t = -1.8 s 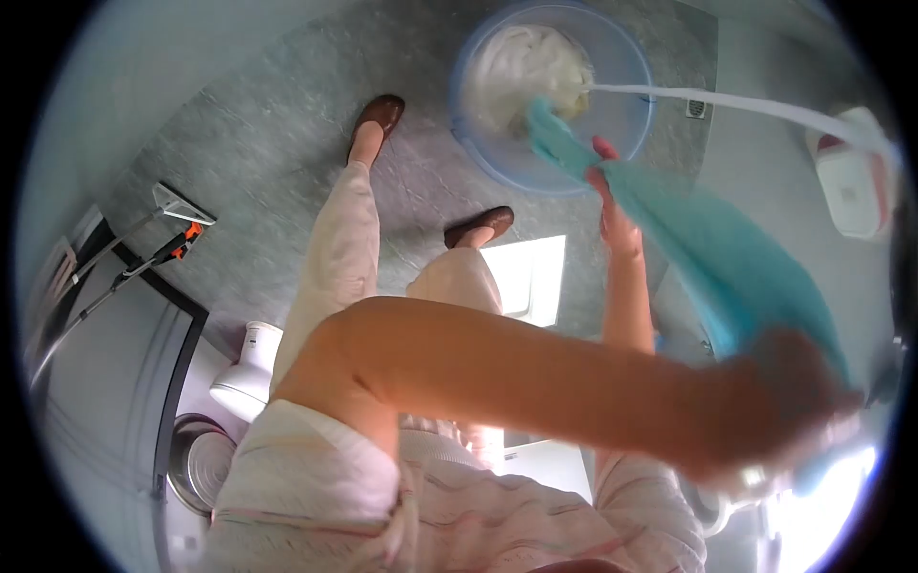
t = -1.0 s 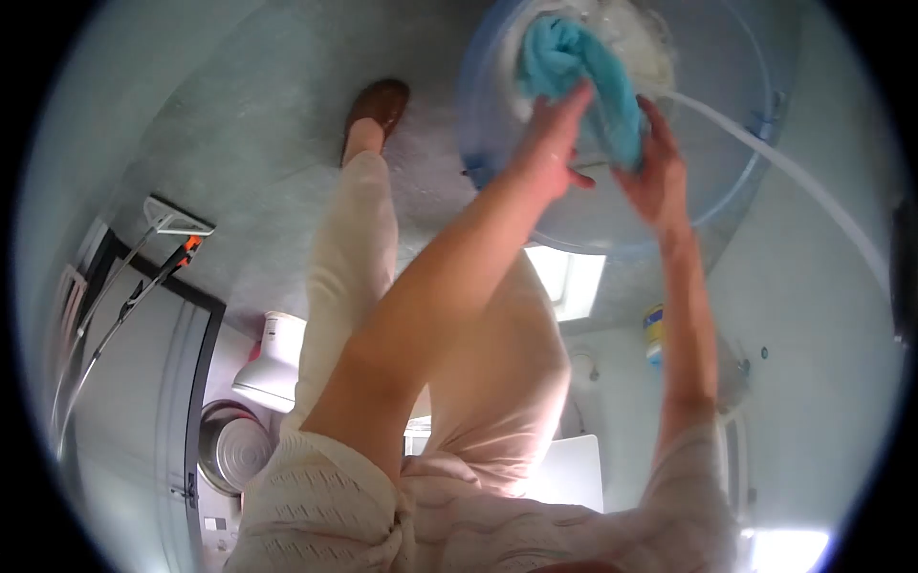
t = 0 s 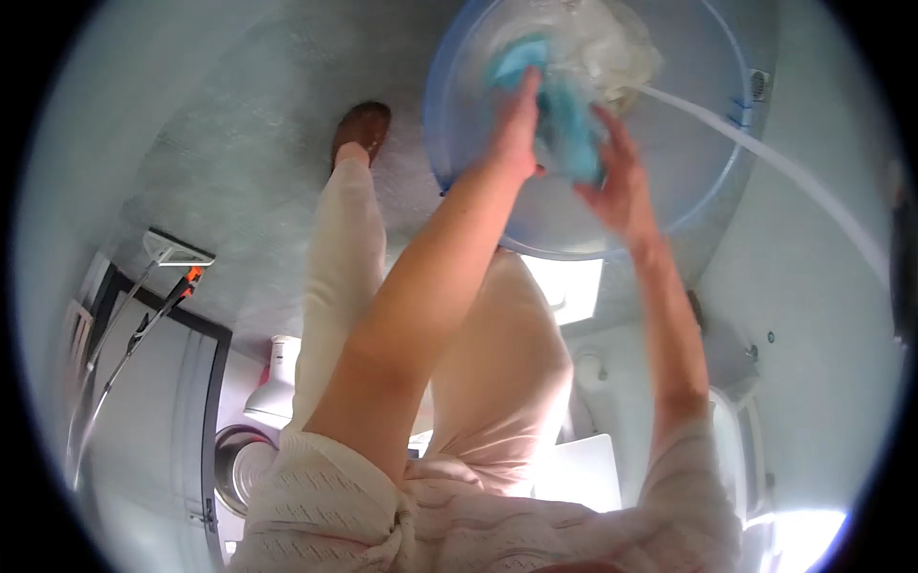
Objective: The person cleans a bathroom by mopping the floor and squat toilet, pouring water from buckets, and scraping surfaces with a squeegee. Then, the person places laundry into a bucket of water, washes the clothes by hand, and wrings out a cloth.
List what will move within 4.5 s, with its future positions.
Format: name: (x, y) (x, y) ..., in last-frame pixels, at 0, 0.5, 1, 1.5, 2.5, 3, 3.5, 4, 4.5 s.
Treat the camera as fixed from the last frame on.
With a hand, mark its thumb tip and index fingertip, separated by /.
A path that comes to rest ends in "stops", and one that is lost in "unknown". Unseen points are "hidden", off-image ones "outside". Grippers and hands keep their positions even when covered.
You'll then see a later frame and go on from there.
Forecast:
turquoise cloth: (554, 105) (572, 72) (564, 78) (581, 104) (583, 80) (579, 79) (573, 52) (563, 140) (568, 47)
left hand: (536, 71)/(530, 90) (571, 81)/(553, 71) (548, 67)/(529, 72) (564, 76)/(551, 67) (558, 49)/(531, 37) (569, 48)/(519, 35) (562, 64)/(544, 27) (558, 62)/(564, 58) (572, 71)/(532, 37)
right hand: (576, 172)/(579, 136) (607, 95)/(615, 109) (587, 162)/(592, 123) (598, 87)/(613, 97) (611, 110)/(631, 103) (611, 166)/(610, 124) (600, 103)/(615, 93) (589, 243)/(576, 201) (588, 109)/(605, 99)

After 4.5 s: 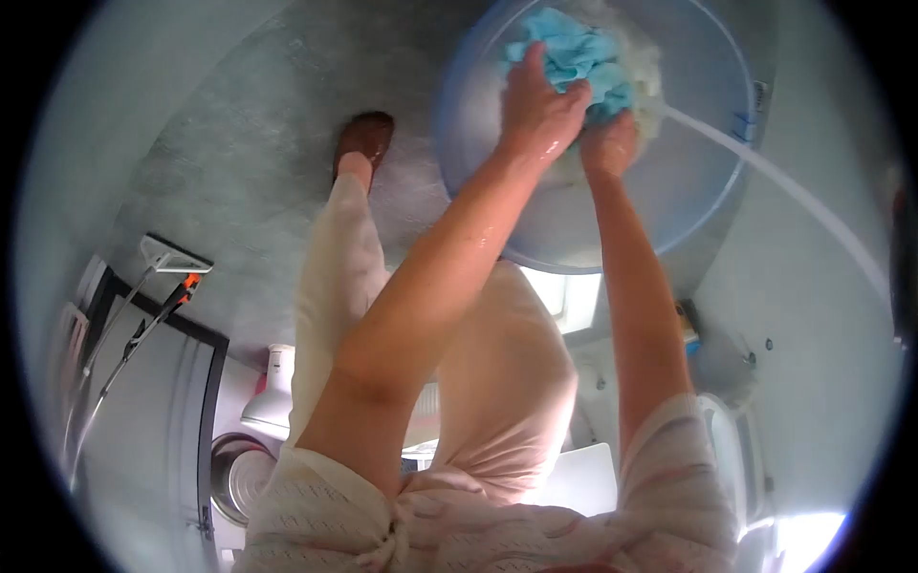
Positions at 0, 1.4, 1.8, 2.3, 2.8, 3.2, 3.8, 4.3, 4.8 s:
turquoise cloth: (578, 62) (571, 125) (560, 99) (581, 112) (606, 165) (598, 183) (566, 114) (560, 113) (564, 144)
left hand: (586, 87)/(545, 52) (596, 147)/(590, 138) (572, 124)/(559, 113) (557, 106)/(561, 114) (574, 143)/(527, 129) (582, 153)/(576, 147) (587, 135)/(577, 131) (568, 137)/(560, 136) (570, 115)/(578, 118)
right hand: (595, 123)/(611, 114) (613, 223)/(614, 181) (581, 167)/(578, 129) (587, 127)/(582, 131) (660, 208)/(645, 181) (649, 261)/(663, 236) (580, 151)/(584, 136) (574, 120)/(576, 100) (586, 174)/(595, 149)

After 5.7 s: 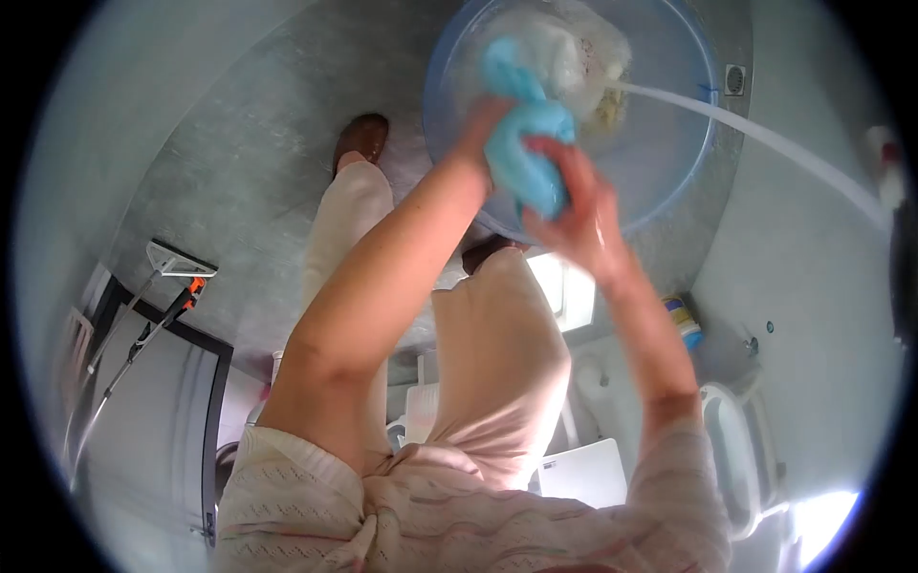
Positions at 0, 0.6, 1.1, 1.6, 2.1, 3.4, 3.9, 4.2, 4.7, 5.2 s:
turquoise cloth: (525, 138) (535, 74) (570, 82) (556, 106) (565, 112) (535, 73) (609, 124) (553, 55) (550, 154) (546, 80)
left hand: (531, 101)/(543, 103) (545, 159)/(537, 130) (535, 174)/(539, 152) (540, 101)/(532, 114) (552, 98)/(547, 92) (532, 155)/(530, 127) (536, 163)/(542, 143) (533, 180)/(537, 160) (545, 102)/(549, 98) (541, 146)/(518, 108)
right hand: (539, 191)/(544, 129) (570, 128)/(577, 105) (587, 125)/(614, 91) (574, 171)/(568, 119) (591, 97)/(601, 83) (534, 120)/(537, 102) (662, 194)/(714, 131) (528, 102)/(538, 74) (573, 232)/(549, 169) (555, 121)/(560, 106)

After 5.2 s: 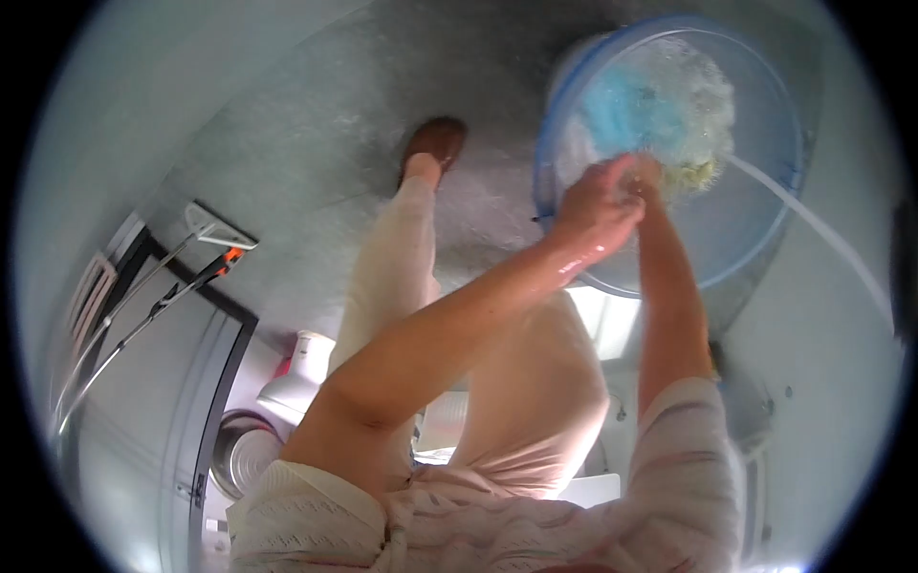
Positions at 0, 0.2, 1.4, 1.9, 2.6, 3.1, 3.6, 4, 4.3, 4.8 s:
turquoise cloth: (631, 115) (633, 114) (766, 334) (653, 138) (716, 564) outside hidden hidden hidden (772, 534)
left hand: (638, 198)/(617, 150) (649, 188)/(620, 153) (640, 263)/(640, 231) (628, 305)/(633, 277) unknown
right hand: (634, 159)/(640, 144) (669, 182)/(672, 158) (776, 408)/(821, 376) (644, 185)/(660, 167) (717, 563)/(766, 556) unknown

